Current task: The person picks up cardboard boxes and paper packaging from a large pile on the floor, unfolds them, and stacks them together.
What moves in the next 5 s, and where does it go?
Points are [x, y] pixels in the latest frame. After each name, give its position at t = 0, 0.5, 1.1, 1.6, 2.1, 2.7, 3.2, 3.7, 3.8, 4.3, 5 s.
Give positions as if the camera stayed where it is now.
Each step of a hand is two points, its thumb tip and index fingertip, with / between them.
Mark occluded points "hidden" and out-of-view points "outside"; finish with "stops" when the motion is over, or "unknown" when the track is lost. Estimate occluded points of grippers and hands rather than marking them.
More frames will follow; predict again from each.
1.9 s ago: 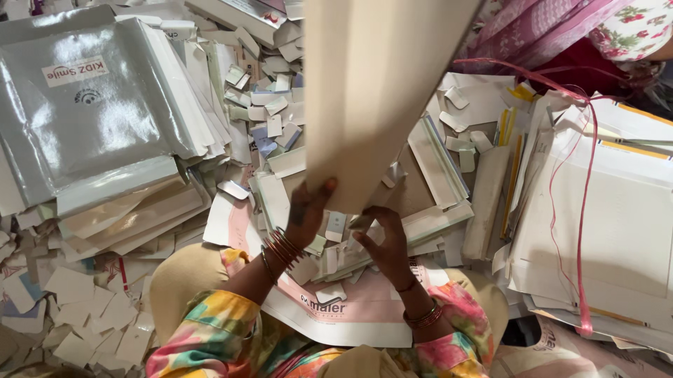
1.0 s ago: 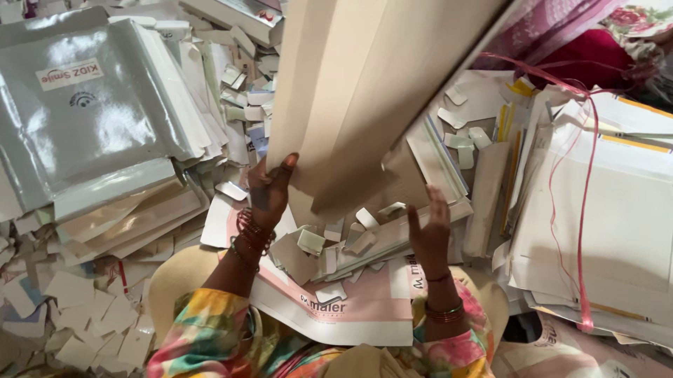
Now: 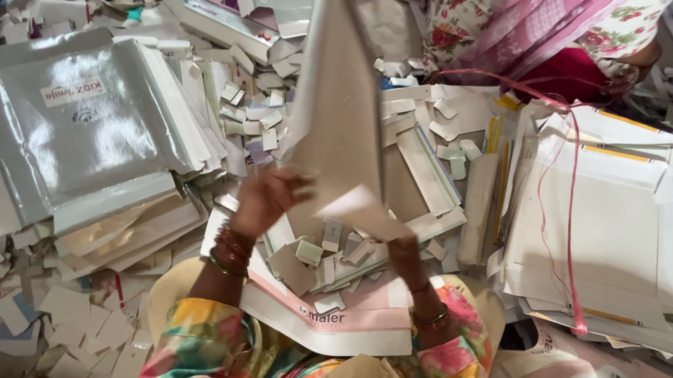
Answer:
green Classy printed cardboard box: [342, 121] [352, 86] [322, 149] [312, 143] [258, 146] [364, 142] [270, 124] [335, 140] [328, 144] [357, 129] [368, 204]
left hand: [264, 176]/[306, 171] [356, 224]/[356, 222] [348, 218]/[345, 229] [342, 217]/[341, 224] [341, 224]/[341, 223] [351, 220]/[349, 223] [288, 177]/[288, 170] [281, 199]/[296, 192] [264, 177]/[286, 173] [277, 180]/[260, 152] [271, 188]/[272, 158]
right hand: [381, 232]/[376, 233] [356, 241]/[357, 228] [347, 230]/[342, 233] [344, 236]/[344, 242] [343, 241]/[348, 244] [341, 270]/[352, 262] [378, 243]/[385, 240] [407, 221]/[411, 201] [402, 223]/[404, 204] [477, 221]/[455, 195] [444, 212]/[464, 193]

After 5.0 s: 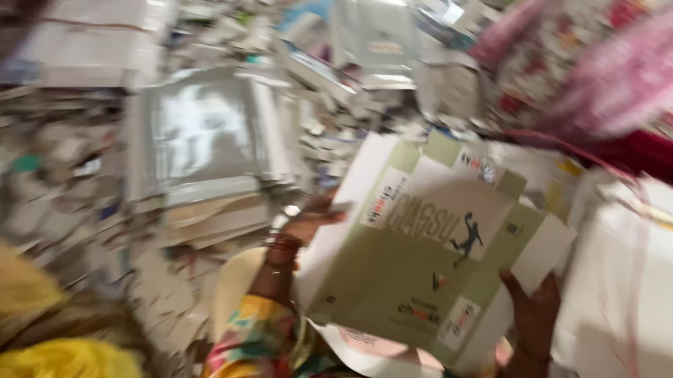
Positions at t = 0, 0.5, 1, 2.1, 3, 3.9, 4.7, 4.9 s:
green Classy printed cardboard box: [426, 252] [419, 225] [477, 181] [504, 193] [464, 213] [435, 213] [214, 145] [218, 145]
left hand: [340, 216]/[345, 190] [328, 186]/[322, 159] [346, 213]/[376, 206] [361, 227]/[372, 223] [348, 211]/[350, 204] [321, 193]/[321, 177] [218, 222]/[195, 215] [203, 199]/[172, 205]
right hand: [504, 279]/[531, 265] [481, 270]/[495, 251] [484, 280]/[506, 259] [586, 321]/[568, 283] [589, 291]/[561, 269] [562, 296]/[558, 281] [452, 274]/[441, 260] [408, 286]/[405, 274]

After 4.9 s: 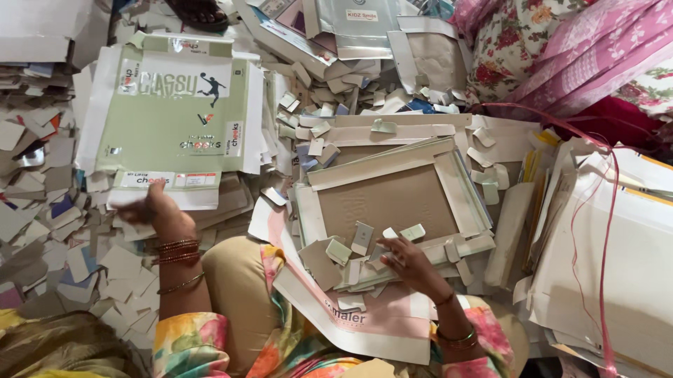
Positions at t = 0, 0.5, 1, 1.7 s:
flat cardboard box with brown inside: [384, 205] [387, 212] [403, 208] [393, 131]
left hand: [162, 178]/[128, 187] [346, 192]/[337, 161] [351, 200]/[326, 163] [313, 175]/[319, 167]
right hand: [385, 252]/[382, 240] [383, 269]/[391, 243] [412, 278]/[401, 278] [367, 271]/[374, 234]

